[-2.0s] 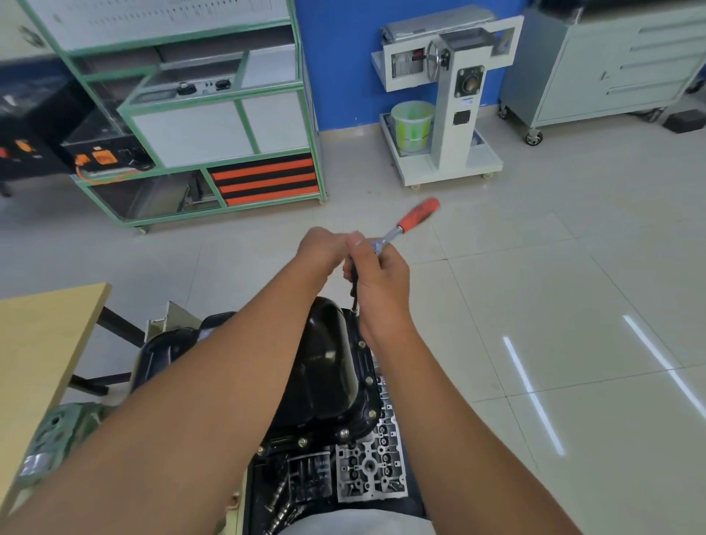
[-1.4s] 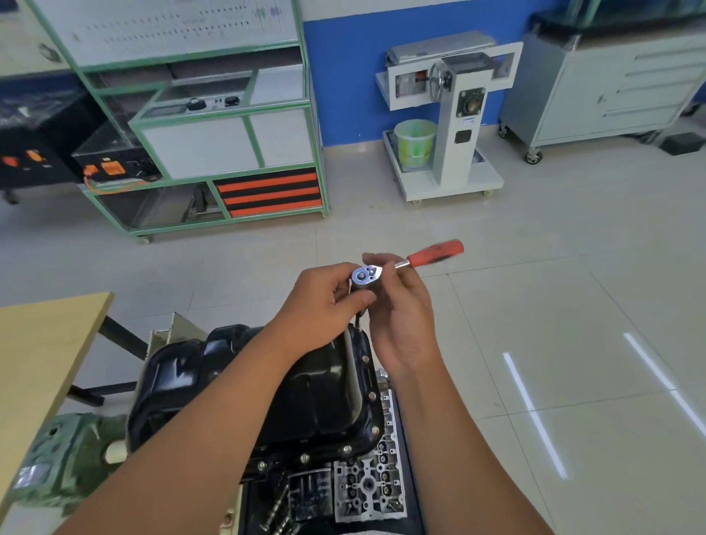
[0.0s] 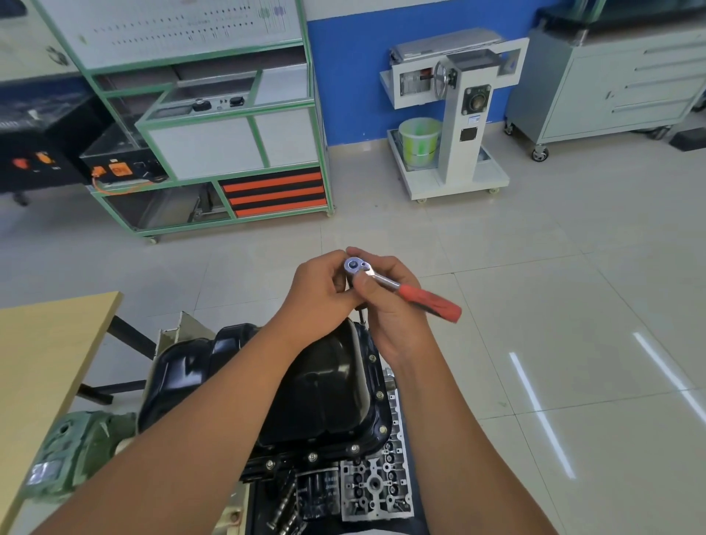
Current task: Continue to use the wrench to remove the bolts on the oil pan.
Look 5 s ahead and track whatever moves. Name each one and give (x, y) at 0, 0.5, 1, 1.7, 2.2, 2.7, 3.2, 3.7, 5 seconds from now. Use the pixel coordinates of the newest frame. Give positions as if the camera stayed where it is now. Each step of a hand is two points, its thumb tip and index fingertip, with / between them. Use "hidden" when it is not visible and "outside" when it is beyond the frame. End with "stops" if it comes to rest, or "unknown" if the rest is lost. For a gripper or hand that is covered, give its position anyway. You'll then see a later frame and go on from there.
red-handled ratchet wrench with socket extension: (368, 272) (373, 260) (379, 265) (366, 265) (373, 265) (371, 254) (374, 261) (364, 261) (375, 269)
left hand: (371, 282)/(372, 272) (373, 283)/(375, 266) (370, 287)/(360, 284) (370, 285)/(377, 271) (370, 281)/(360, 269) (376, 285)/(380, 272) (372, 284)/(369, 269) (372, 289)/(378, 269) (369, 285)/(367, 278)
right hand: (353, 271)/(354, 258) (371, 260)/(355, 252) (355, 269)/(358, 255) (359, 254)/(351, 251) (359, 259)/(357, 253) (377, 250)/(351, 253) (374, 255)/(353, 251) (371, 247)/(345, 255) (352, 267)/(356, 258)

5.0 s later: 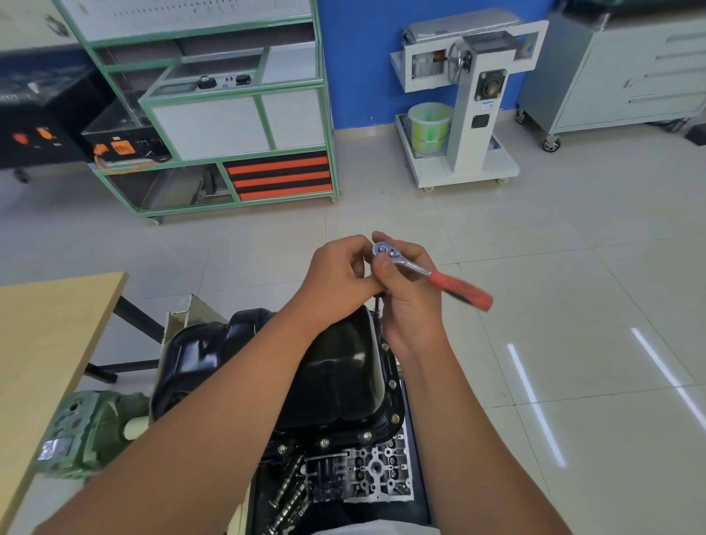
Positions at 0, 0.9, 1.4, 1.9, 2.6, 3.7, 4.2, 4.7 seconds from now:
right hand: (373, 254)/(378, 244) (405, 237)/(378, 240) (401, 257)/(390, 251) (411, 236)/(380, 244) (405, 234)/(378, 243) (408, 238)/(385, 245) (406, 249)/(398, 247) (402, 244)/(379, 245)

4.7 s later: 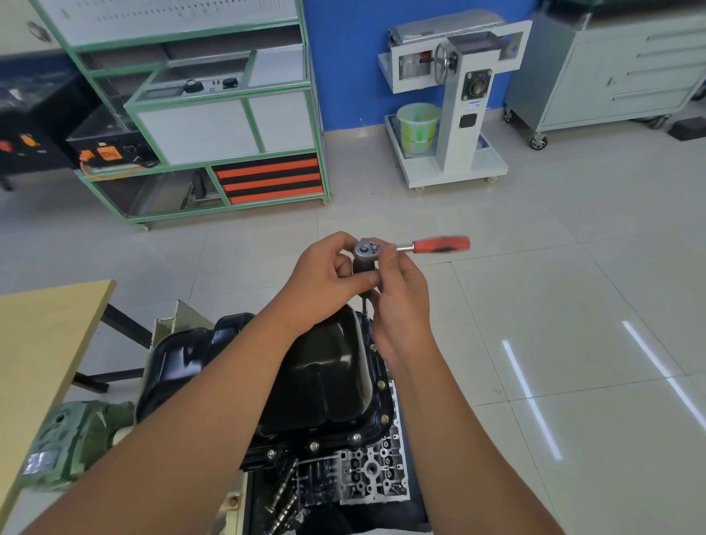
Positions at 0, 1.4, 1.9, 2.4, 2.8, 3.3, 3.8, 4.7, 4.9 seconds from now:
left hand: (377, 272)/(373, 255) (375, 269)/(381, 244) (370, 267)/(363, 260) (375, 271)/(378, 253) (375, 270)/(382, 253) (374, 271)/(383, 254) (378, 272)/(379, 255) (377, 272)/(379, 256) (377, 271)/(363, 262)

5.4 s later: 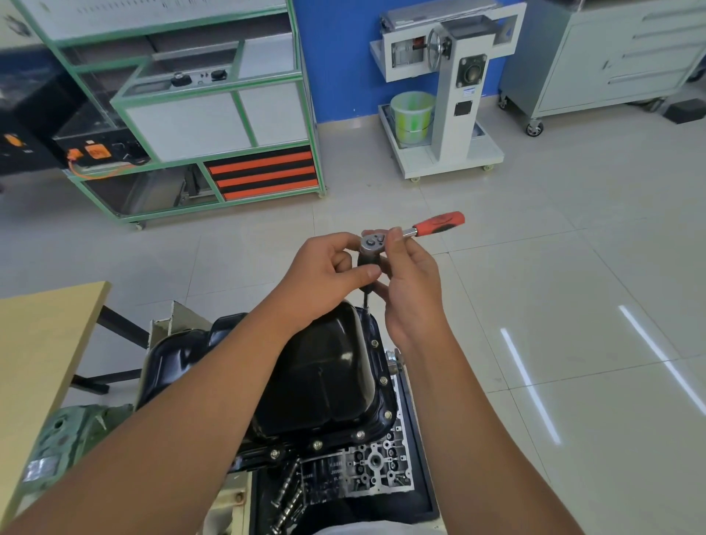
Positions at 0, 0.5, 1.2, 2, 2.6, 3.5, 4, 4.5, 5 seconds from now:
red-handled ratchet wrench with socket extension: (383, 239) (374, 240) (382, 241) (374, 240) (382, 243) (372, 241) (384, 248) (471, 295) (506, 320)
left hand: (377, 267)/(377, 247) (376, 267)/(369, 253) (376, 270)/(385, 256) (377, 268)/(380, 252) (380, 273)/(385, 258) (381, 265)/(369, 262) (387, 286)/(382, 259) (364, 315)/(353, 306) (358, 312)/(369, 311)
right hand: (391, 232)/(366, 238) (379, 234)/(356, 239) (395, 227)/(364, 236) (381, 235)/(357, 238) (393, 228)/(363, 240) (376, 238)/(360, 238) (391, 237)/(366, 241) (498, 272)/(474, 283) (532, 297)/(513, 310)

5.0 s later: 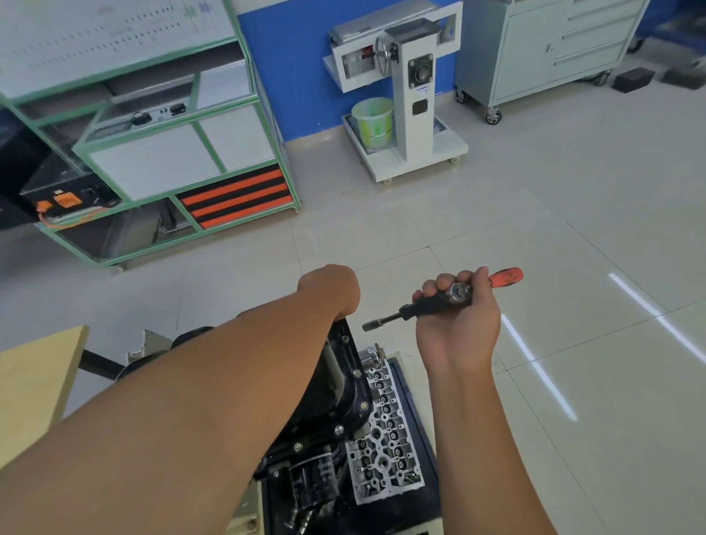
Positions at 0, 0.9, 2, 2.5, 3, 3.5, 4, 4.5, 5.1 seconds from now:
red-handled ratchet wrench with socket extension: (456, 292) (454, 314) (448, 295) (438, 294) (440, 295) (439, 289) stops
left hand: (326, 311)/(336, 309) (329, 311)/(325, 320) (328, 316)/(328, 308) (328, 308)/(337, 311) (330, 303)/(337, 308) (327, 308)/(334, 313) (329, 312)/(334, 313) (333, 304)/(337, 311) (330, 310)/(337, 307)
right hand: (476, 267)/(459, 281) (466, 286)/(455, 302) (456, 266)/(449, 282) (446, 265)/(439, 282) (448, 267)/(442, 284) (445, 263)/(440, 279) stops

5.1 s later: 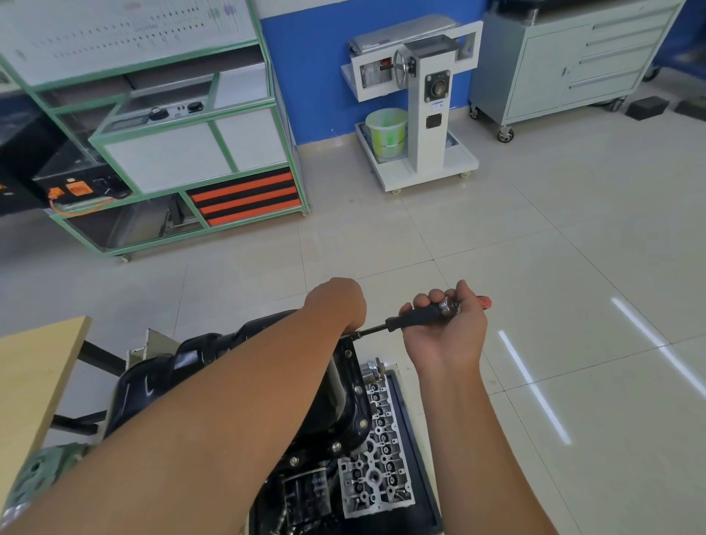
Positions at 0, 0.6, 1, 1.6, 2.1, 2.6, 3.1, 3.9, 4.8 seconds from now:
red-handled ratchet wrench with socket extension: (445, 308) (430, 306) (409, 289) (405, 286) (404, 282) (371, 272) (345, 257) (340, 280) (317, 264)
left hand: (335, 322)/(342, 321) (329, 321)/(323, 317) (335, 324)/(324, 321) (353, 318)/(331, 318) (345, 323)/(328, 326) (330, 329)/(334, 328) (337, 300)/(345, 294) (341, 287)/(342, 282) (335, 271)/(328, 258)
right hand: (452, 284)/(449, 299) (436, 279)/(431, 296) (412, 262)/(407, 280) (403, 259)/(403, 274) (402, 255)/(402, 270) (362, 249)/(366, 267) (332, 228)/(327, 251) (334, 268)/(335, 267) (326, 321)/(334, 312)

